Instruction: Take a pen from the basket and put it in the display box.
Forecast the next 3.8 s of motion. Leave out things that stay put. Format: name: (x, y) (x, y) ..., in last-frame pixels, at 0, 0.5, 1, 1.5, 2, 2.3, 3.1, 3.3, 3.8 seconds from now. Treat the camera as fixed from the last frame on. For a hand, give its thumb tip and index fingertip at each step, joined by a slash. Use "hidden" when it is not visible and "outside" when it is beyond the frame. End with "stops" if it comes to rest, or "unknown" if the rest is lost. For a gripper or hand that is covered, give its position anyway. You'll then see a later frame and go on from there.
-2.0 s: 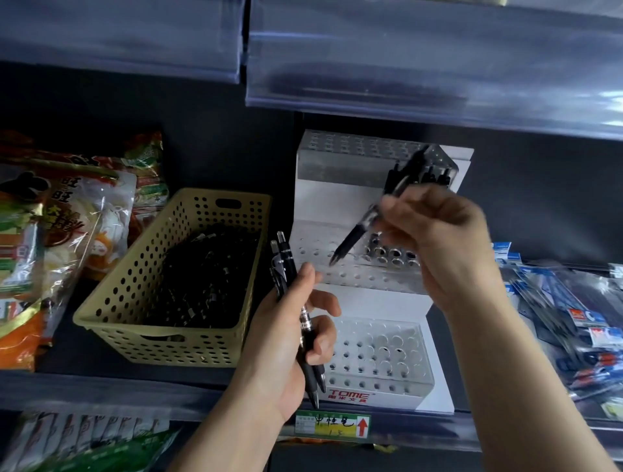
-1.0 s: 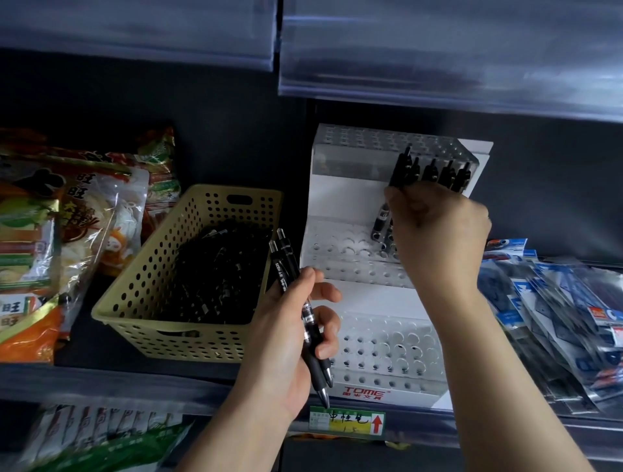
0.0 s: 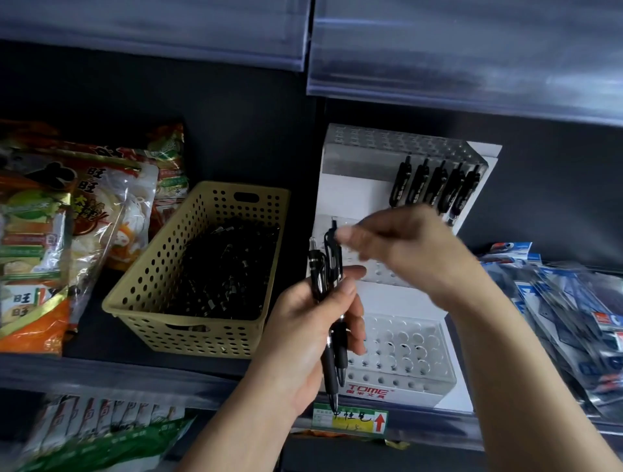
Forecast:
black gel pen: (339, 302) (352, 254) (411, 174) (394, 185) (381, 196) stops
black gel pen: (323, 326) (329, 324) (318, 330) (314, 326) (309, 326) (310, 319) (329, 229) (346, 212) (394, 177)
left hand: (358, 285)/(369, 285) (346, 267)/(376, 281) (329, 269)/(353, 283) (326, 269)/(349, 280) (321, 267)/(341, 276) (308, 272)/(321, 278) (329, 260)/(348, 269) (330, 272)/(338, 264) (283, 279)/(272, 246)
right hand: (333, 228)/(346, 254) (360, 244)/(357, 246) (415, 169)/(425, 179) (401, 181)/(405, 189) (391, 187)/(389, 209) (386, 198)/(388, 214) (333, 217)/(341, 225) (353, 191)/(359, 202) (402, 168)/(405, 178)

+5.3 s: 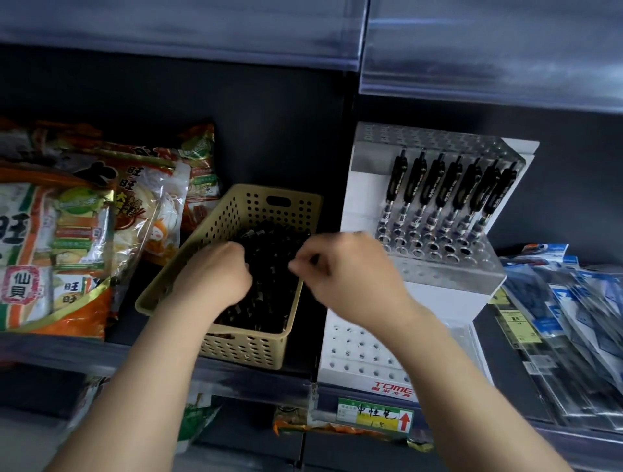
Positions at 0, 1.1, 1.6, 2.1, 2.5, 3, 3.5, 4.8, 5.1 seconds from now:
yellow perforated plastic basket: (243, 275) (252, 277) (228, 270) stops
bunch of black pens: hidden (231, 231) (243, 211) (309, 274) (337, 280) (346, 310) (313, 300) (300, 260) (299, 265)
black gel pen: hidden hidden hidden hidden (354, 245) (380, 267) (419, 196) (358, 229) (395, 196)
left hand: (241, 261)/(243, 265) (258, 216)/(254, 214) (259, 169)/(260, 174) (358, 279)/(354, 274) (377, 311)/(359, 314) (402, 350)/(379, 339) (362, 297)/(367, 302) (337, 264)/(341, 264) (335, 259)/(337, 262)
right hand: (289, 258)/(296, 264) (287, 285)/(287, 294) (321, 230)/(269, 243) (345, 221)/(317, 236) (365, 254)/(346, 245) (367, 235)/(385, 248) (444, 155)/(450, 176) (360, 232)/(371, 226) (398, 195)/(411, 200)

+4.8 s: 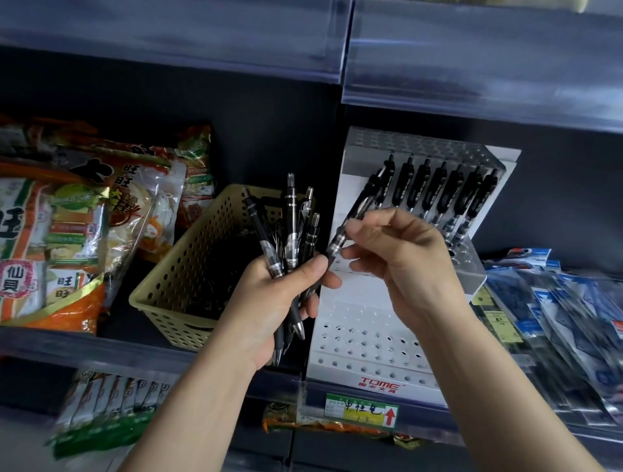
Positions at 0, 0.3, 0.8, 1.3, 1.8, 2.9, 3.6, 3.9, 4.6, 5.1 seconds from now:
bunch of black pens: (290, 258) (290, 263) (290, 263) (290, 266) (289, 264) (286, 261) (284, 260) (287, 270) (279, 261) (275, 264)
black gel pen: (346, 229) (380, 198) (403, 183) (378, 185) (366, 192) (360, 189) (360, 196) (361, 186) stops
black gel pen: hidden hidden hidden hidden hidden hidden hidden hidden (306, 234) (354, 171)
left hand: (325, 262)/(330, 262) (324, 257)/(326, 260) (324, 260)/(326, 260) (325, 259)/(327, 262) (323, 261)/(325, 262) (321, 260)/(323, 260) (318, 259)/(320, 259) (314, 268)/(320, 261) (311, 249)/(316, 255) (301, 246)/(309, 252)
right hand: (347, 232)/(358, 226) (384, 197)/(396, 202) (398, 185)/(420, 189) (378, 190)/(388, 190) (371, 192)/(368, 195) (370, 188)/(363, 191) (372, 198)/(365, 210) (342, 179)/(349, 210) (320, 216)/(331, 216) (370, 162)/(380, 168)

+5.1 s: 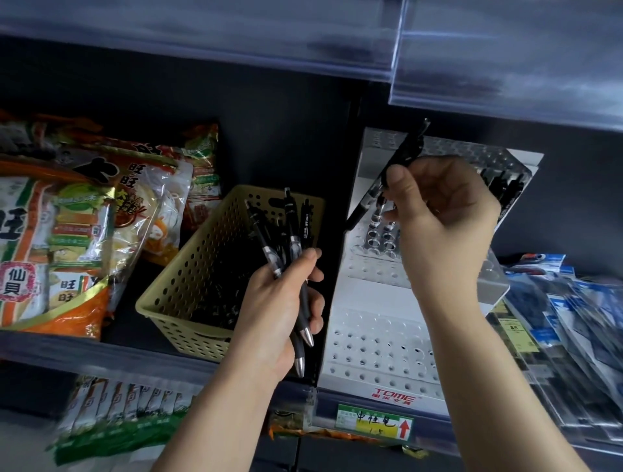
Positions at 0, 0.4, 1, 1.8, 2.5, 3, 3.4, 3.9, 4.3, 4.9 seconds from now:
bunch of black pens: (289, 271) (288, 271) (291, 274) (295, 271) (300, 269) (303, 273) (303, 270) (303, 274) (301, 273) (306, 274)
black gel pen: (386, 177) (395, 174) (374, 183) (365, 197) (371, 189) stops
black gel pen: hidden (309, 249) (310, 255) (316, 252) (332, 255) (338, 249) (348, 238) (399, 184) (365, 203) (368, 205)
left hand: (316, 252)/(324, 258) (311, 254)/(322, 252) (314, 255)/(326, 253) (320, 254)/(328, 255) (325, 254)/(329, 256) (327, 249)/(334, 266) (329, 251)/(333, 262) (325, 252)/(332, 262) (324, 251)/(330, 259) (326, 255)/(340, 253)
right hand: (395, 165)/(406, 173) (408, 162)/(413, 174) (381, 169)/(382, 177) (365, 178)/(379, 200) (325, 227)/(339, 243) (344, 222)/(348, 220) (362, 206)/(367, 211) (405, 171)/(418, 182) (369, 184)/(372, 195) (385, 166)/(392, 201)

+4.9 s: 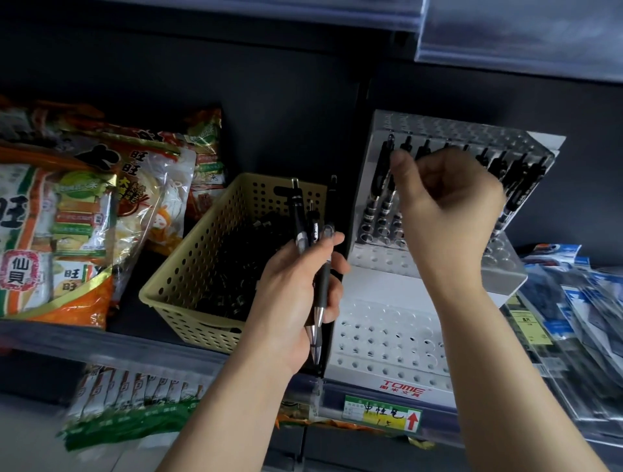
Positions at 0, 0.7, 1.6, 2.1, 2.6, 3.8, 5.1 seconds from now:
black gel pen: (326, 253) (390, 183) (432, 161) (407, 185) (400, 190) (418, 191) (418, 191)
black gel pen: hidden hidden hidden hidden hidden (370, 232) (422, 191)
left hand: (334, 243)/(349, 240) (333, 229)/(354, 251) (330, 231)/(354, 250) (333, 230)/(354, 249) (335, 230)/(356, 250) (371, 242)/(381, 253) (366, 244)/(383, 252)
right hand: (397, 147)/(404, 185) (409, 160)/(414, 162) (451, 143)/(450, 159) (405, 173)/(408, 179) (406, 172)/(407, 181) (375, 215)/(385, 217) (426, 175)/(436, 186)

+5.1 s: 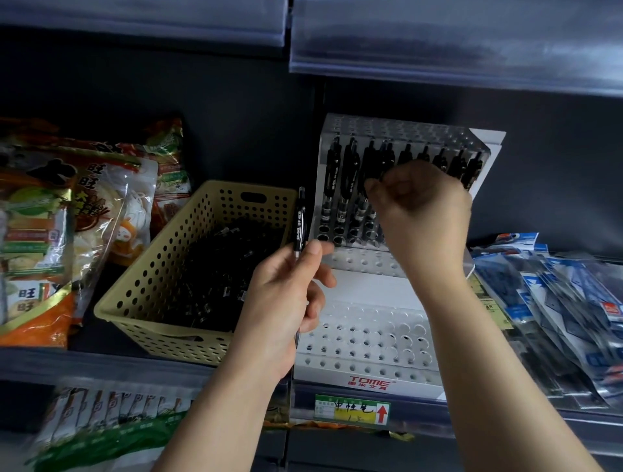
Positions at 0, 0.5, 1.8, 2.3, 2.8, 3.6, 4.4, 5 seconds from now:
black gel pen: (299, 256) (295, 254) (398, 186) (424, 169) (394, 182) hidden (377, 200) (377, 200)
left hand: (317, 245)/(335, 251) (314, 244)/(332, 251) (316, 266)/(308, 257) (272, 280)/(278, 239) (269, 283)/(275, 246) (244, 294)/(252, 309) (223, 230)/(219, 218) (236, 248)/(231, 232)
right hand: (372, 175)/(381, 185) (366, 179)/(368, 188) (418, 148)/(427, 164) (449, 136)/(454, 157) (403, 160)/(409, 173) (312, 173)/(326, 190) (260, 291)/(271, 300) (257, 287)/(269, 297)

